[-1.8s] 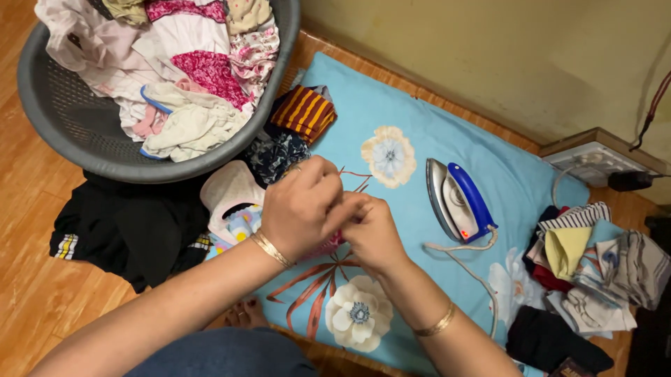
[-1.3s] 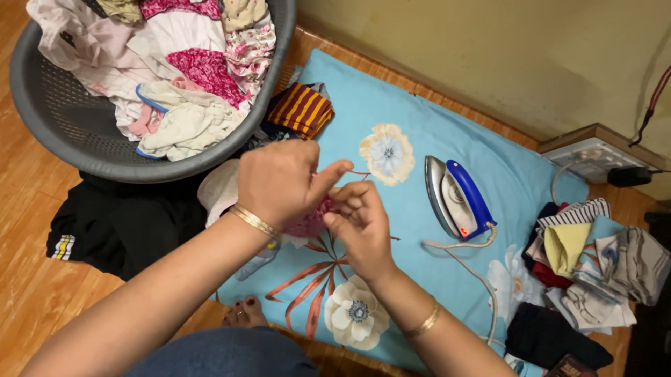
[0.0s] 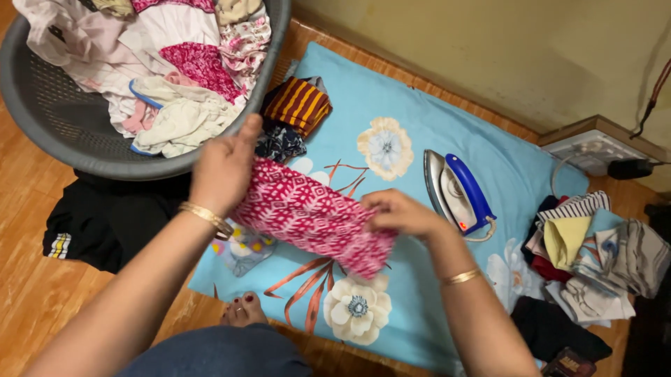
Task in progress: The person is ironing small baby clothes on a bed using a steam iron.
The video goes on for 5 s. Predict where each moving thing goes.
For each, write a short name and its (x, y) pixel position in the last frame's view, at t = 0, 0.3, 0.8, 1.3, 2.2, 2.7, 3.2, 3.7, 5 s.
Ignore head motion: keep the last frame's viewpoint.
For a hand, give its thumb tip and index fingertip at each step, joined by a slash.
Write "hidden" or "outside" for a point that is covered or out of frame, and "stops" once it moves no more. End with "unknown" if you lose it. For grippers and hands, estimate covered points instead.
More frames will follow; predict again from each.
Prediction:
pink and white patterned baby garment: (312, 217) (342, 213) (341, 204) (340, 206) (340, 205) (340, 207) (340, 196) (342, 207) (329, 204)
blue and white iron: (457, 192) (457, 192) (457, 192) (457, 192) (457, 192) (446, 186) (328, 217) (413, 182) (453, 186)
left hand: (265, 125)/(250, 164) (296, 183)/(281, 195) (293, 201)/(279, 196) (296, 198)/(279, 200) (292, 198)/(277, 199) (293, 197)/(277, 203) (285, 202)/(273, 204) (285, 206)/(274, 205) (319, 217)/(324, 208)
right hand: (369, 227)/(362, 222) (384, 216)/(381, 190) (402, 183)/(412, 181) (391, 194)/(398, 194) (399, 187)/(405, 184) (449, 175)/(466, 165) (308, 222)/(330, 208) (402, 170)/(426, 170) (424, 170)/(440, 162)

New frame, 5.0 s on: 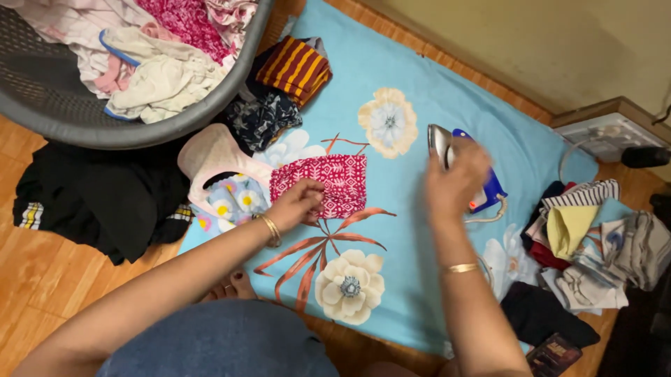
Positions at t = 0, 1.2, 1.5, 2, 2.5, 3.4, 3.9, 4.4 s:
pink and white patterned baby garment: (327, 183) (330, 184) (329, 188) (299, 189) (297, 186) (296, 188) (328, 195) (310, 214)
blue and white iron: (463, 170) (431, 162) (429, 164) (429, 164) (405, 175) (359, 160) (398, 172) (317, 182)
left hand: (317, 196)/(321, 187) (302, 184)/(300, 173) (305, 180)/(301, 166) (288, 173)/(287, 177) (286, 179)/(271, 169) (295, 192)/(273, 189) (297, 218)/(306, 207) (291, 201)/(292, 186)
right hand: (434, 152)/(451, 143) (393, 155)/(409, 141) (342, 190)/(366, 185) (343, 174)/(351, 154) (399, 162)/(417, 147) (342, 153)/(369, 147) (388, 163)/(414, 164) (299, 176)/(319, 167)

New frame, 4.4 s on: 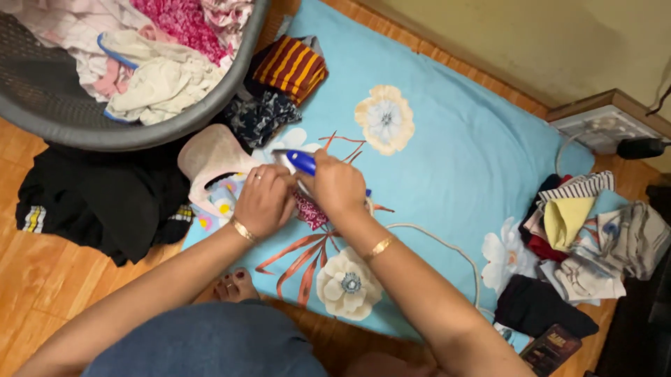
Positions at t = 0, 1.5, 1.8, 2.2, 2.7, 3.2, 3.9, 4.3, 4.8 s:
pink and white patterned baby garment: (309, 209) (296, 83) stops
blue and white iron: (317, 178) (395, 177) (403, 169) stops
cream baby shorts with blue trim: (149, 61) (149, 61) (149, 61) (140, 102) (212, 145) (316, 170) (391, 202) (284, 186) (371, 173)
left hand: (291, 197)/(292, 183) (291, 159)/(291, 125) (89, 95)/(53, 62) (18, 93)/outside (242, 213)/(218, 172) (298, 189)/(301, 173) (370, 260)/(379, 252) (262, 154)/(266, 151) (277, 166)/(263, 142)
right hand: (298, 173)/(319, 164) (383, 166)/(409, 166) (283, 130)/(299, 100) (187, 131)/(184, 122) (291, 160)/(319, 126) (342, 217)/(350, 176) (383, 151)/(354, 146) (291, 211)/(280, 185) (388, 152)/(375, 137)

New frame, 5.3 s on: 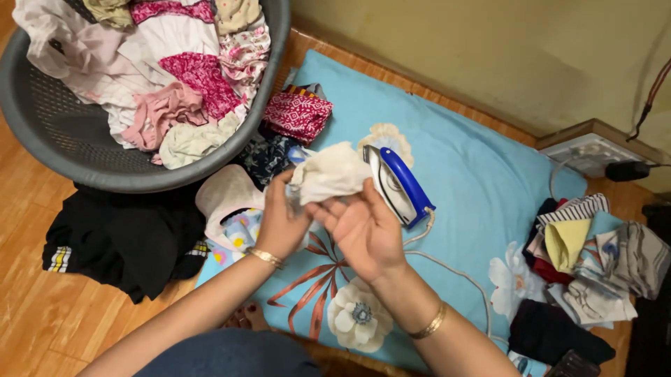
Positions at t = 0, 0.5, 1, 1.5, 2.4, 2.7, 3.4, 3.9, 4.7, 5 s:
blue and white iron: (399, 186) (399, 186) (399, 186) (399, 186) (413, 184) (466, 183) (466, 183) (466, 183) (449, 188) (431, 192)
cream baby shorts with blue trim: (330, 173) (343, 169) (323, 189) (380, 195) (308, 186) (315, 177) (372, 206) (404, 156) (347, 212) (336, 205)
left hand: (304, 201)/(294, 173) (256, 186)/(253, 175) (321, 216)/(332, 205) (346, 250)/(348, 238) (301, 180)/(307, 195) (344, 213)/(352, 190) (326, 212)/(329, 196) (351, 209)/(358, 160) (321, 217)/(314, 205) (319, 209)/(305, 174)
right hand: (370, 177)/(329, 169) (433, 174)/(404, 152) (322, 212)/(316, 209) (371, 175)/(359, 161) (419, 186)/(430, 174) (357, 216)/(369, 152) (410, 196)/(396, 187) (404, 233)/(414, 220) (447, 175)/(467, 165) (425, 183)/(446, 172)

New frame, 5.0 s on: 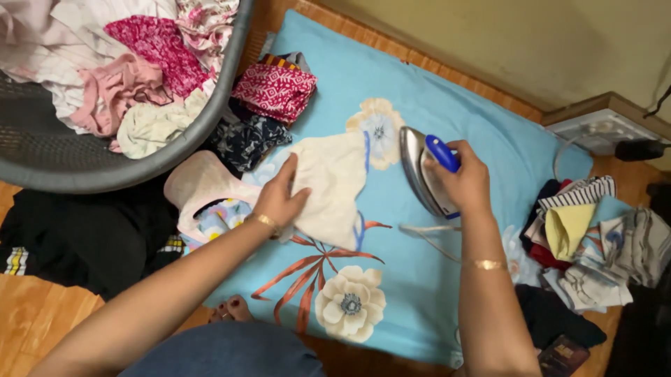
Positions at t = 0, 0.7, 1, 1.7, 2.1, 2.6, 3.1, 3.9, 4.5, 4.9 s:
blue and white iron: (430, 172) (334, 169) (324, 148) (413, 178) (430, 177) stops
cream baby shorts with blue trim: (328, 188) (310, 202) (310, 201) (321, 190) (323, 189) (322, 190) (314, 194) (307, 193) stops
left hand: (309, 192)/(294, 154) (275, 197)/(256, 177) (280, 206)/(267, 189) (301, 200)/(281, 197) (299, 193)/(284, 189) (301, 200)/(293, 166) (292, 200)/(275, 159) (282, 208)/(270, 159) (280, 211)/(271, 164) (282, 209)/(269, 165)
right hand: (424, 163)/(447, 150) (312, 184)/(325, 167) (301, 160)/(322, 143) (396, 161)/(424, 161) (361, 188)/(361, 178) (341, 187)/(352, 182) (357, 178)/(366, 179) (338, 178)/(347, 182) (344, 174)/(359, 172) (340, 180)/(351, 180)

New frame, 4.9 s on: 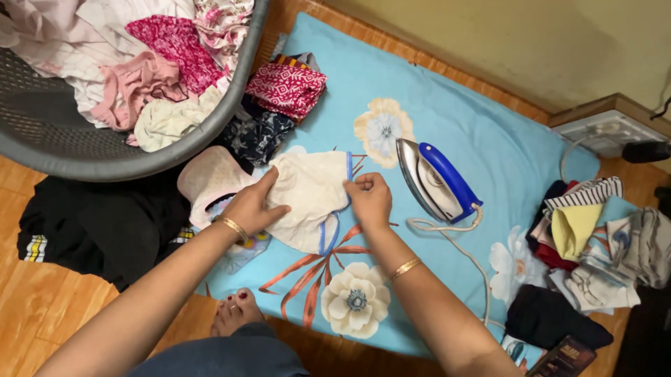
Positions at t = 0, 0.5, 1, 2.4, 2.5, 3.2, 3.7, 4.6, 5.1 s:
blue and white iron: (436, 181) (436, 181) (436, 181) (436, 181) (436, 181) (411, 179) (354, 169) (433, 182) (433, 182)
cream baby shorts with blue trim: (311, 197) (309, 196) (311, 195) (328, 196) (329, 194) (327, 197) (318, 202) (336, 196) (322, 177)
left hand: (287, 212)/(274, 167) (280, 210)/(274, 171) (279, 210)/(272, 169) (305, 198)/(314, 154) (303, 198)/(311, 154) (297, 195)/(284, 189) (290, 188)/(281, 179) (315, 201)/(335, 196) (292, 191)/(288, 154)
right hand: (345, 183)/(356, 183) (342, 174)/(355, 172) (347, 164)/(357, 165) (361, 194)/(376, 163) (370, 189)/(387, 162) (404, 167)/(425, 158) (332, 175)/(354, 160) (364, 195)/(381, 165) (347, 182)/(362, 192)

